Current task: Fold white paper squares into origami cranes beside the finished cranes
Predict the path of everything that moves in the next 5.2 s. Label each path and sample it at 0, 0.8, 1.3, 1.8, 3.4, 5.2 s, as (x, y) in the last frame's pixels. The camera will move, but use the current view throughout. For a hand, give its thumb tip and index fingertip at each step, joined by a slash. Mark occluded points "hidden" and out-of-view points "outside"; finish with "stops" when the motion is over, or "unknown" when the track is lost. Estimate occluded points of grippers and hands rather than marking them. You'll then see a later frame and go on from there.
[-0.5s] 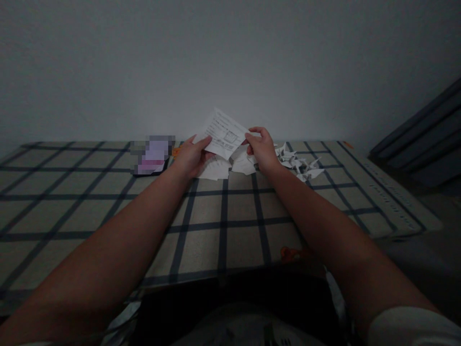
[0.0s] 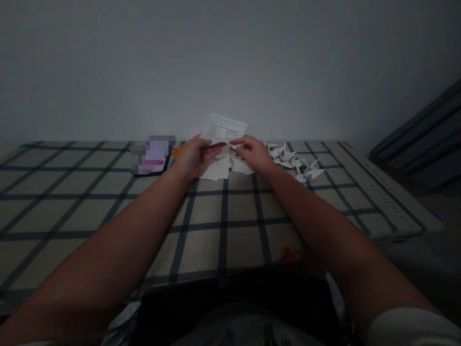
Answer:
white printed paper square: (224, 130) (221, 140) (227, 145) (228, 157) (228, 158) (224, 148)
left hand: (213, 141)/(216, 134) (220, 140)/(215, 139) (224, 152)/(225, 142) (227, 150)/(228, 152) unknown
right hand: (233, 149)/(230, 144) (233, 140)/(238, 148) (240, 138)/(240, 135) (236, 144)/(235, 141) (230, 146)/(234, 150) (228, 145)/(232, 153)

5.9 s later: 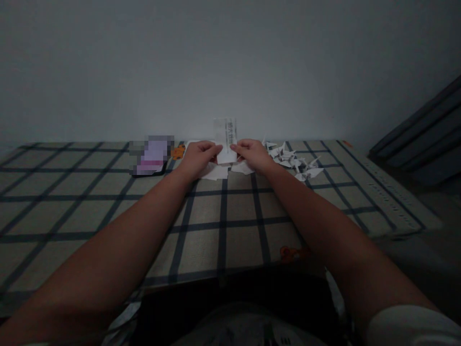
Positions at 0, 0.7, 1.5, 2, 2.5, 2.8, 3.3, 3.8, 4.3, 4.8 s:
white printed paper square: (225, 142) (221, 142) (219, 145) (217, 142) (220, 140) (223, 139) (225, 140) (219, 146) (221, 147) (222, 153)
left hand: (222, 148)/(218, 155) (225, 149)/(221, 154) (226, 151)/(225, 150) (223, 143)/(221, 144) (227, 147)/(227, 153) (230, 150)/(226, 157) (229, 150)/(228, 148) (218, 145)/(221, 140) (216, 135)/(229, 143) (231, 153)/(233, 153)
right hand: (229, 145)/(235, 154) (228, 149)/(232, 155) (227, 151)/(232, 154) (227, 149)/(234, 160) (225, 157)/(227, 151) (226, 157)/(228, 150) (228, 151)/(228, 153) (227, 162)/(218, 151) (229, 147)/(232, 153) (230, 147)/(231, 150)

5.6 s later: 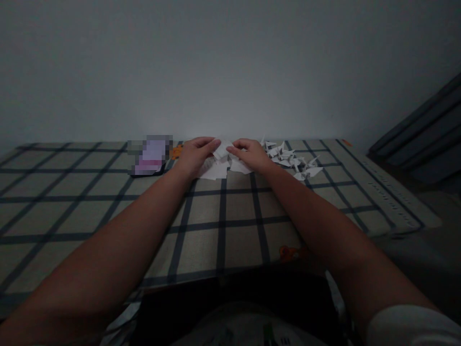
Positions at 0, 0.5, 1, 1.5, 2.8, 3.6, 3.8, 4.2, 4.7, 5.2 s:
left hand: (221, 142)/(220, 143) (224, 147)/(222, 149) (224, 147)/(222, 148) (220, 145)/(217, 147) (218, 143)/(215, 145) (218, 143)/(219, 142) (219, 147)/(221, 141) (220, 142)/(219, 146) (219, 144)/(216, 142) (232, 160)/(226, 140)
right hand: (226, 147)/(230, 152) (228, 144)/(233, 149) (229, 144)/(233, 149) (226, 149)/(231, 155) (225, 147)/(233, 156) (232, 140)/(239, 152) (232, 140)/(239, 153) (234, 138)/(236, 150) (231, 146)/(235, 154) (226, 147)/(230, 153)

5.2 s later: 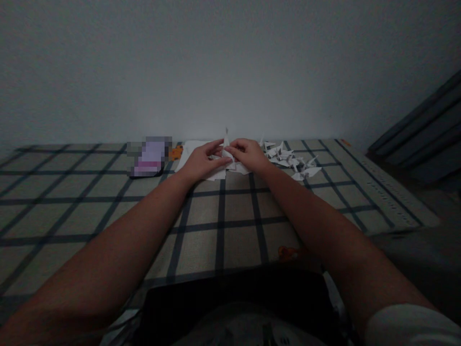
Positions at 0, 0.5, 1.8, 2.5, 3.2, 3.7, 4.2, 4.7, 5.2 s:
white printed paper square: (227, 147) (221, 147) (223, 134) (223, 137) (226, 139) (226, 139) (224, 140) (223, 140) (222, 136)
left hand: (230, 161)/(225, 141) (215, 152)/(219, 148) (214, 134)/(220, 136) (220, 148)/(217, 137) (220, 148)/(217, 137) (222, 150)/(219, 137) stops
right hand: (225, 148)/(228, 154) (227, 144)/(233, 150) (234, 137)/(239, 148) (235, 135)/(239, 132) (235, 139)/(235, 140) (236, 137)/(237, 138) (234, 138)/(235, 139) (236, 131)/(234, 141) (225, 147)/(229, 150)

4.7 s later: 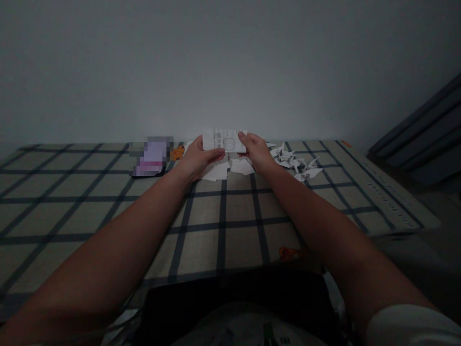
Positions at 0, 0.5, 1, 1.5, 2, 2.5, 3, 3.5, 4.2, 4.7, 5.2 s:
left hand: (226, 152)/(219, 139) (227, 149)/(219, 138) (220, 143)/(215, 134) (220, 144)/(213, 135) (222, 146)/(216, 141) (222, 149)/(215, 140) (225, 152)/(218, 139) (225, 152)/(217, 141) (228, 156)/(216, 137) (228, 157)/(218, 141) (225, 147)/(223, 143)
right hand: (238, 132)/(235, 142) (226, 148)/(230, 150) (237, 131)/(231, 145) (231, 140)/(232, 146) (232, 143)/(235, 150) (232, 146)/(237, 152) (228, 148)/(234, 150) unknown

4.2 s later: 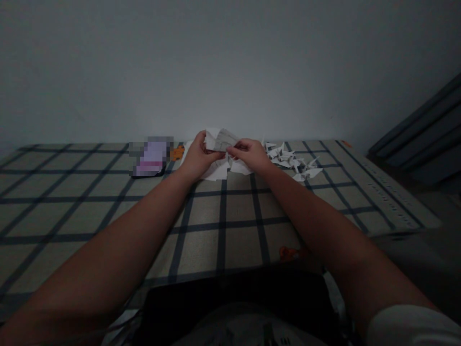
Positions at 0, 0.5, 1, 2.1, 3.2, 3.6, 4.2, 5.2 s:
white printed paper square: (221, 140) (220, 143) (223, 140) (225, 148) (226, 153) (227, 155) (226, 150) (223, 148)
left hand: (228, 156)/(216, 137) (228, 157)/(218, 141) (225, 147)/(223, 143) (226, 149)/(221, 147) (227, 150)/(225, 151) (228, 152)/(227, 153) (227, 151)/(225, 149) unknown
right hand: (227, 150)/(230, 152) (227, 151)/(231, 153) (229, 149)/(234, 151) (227, 148)/(227, 148) (228, 148)/(227, 148) (228, 148)/(229, 149) (232, 141)/(235, 144) (231, 142)/(235, 146)

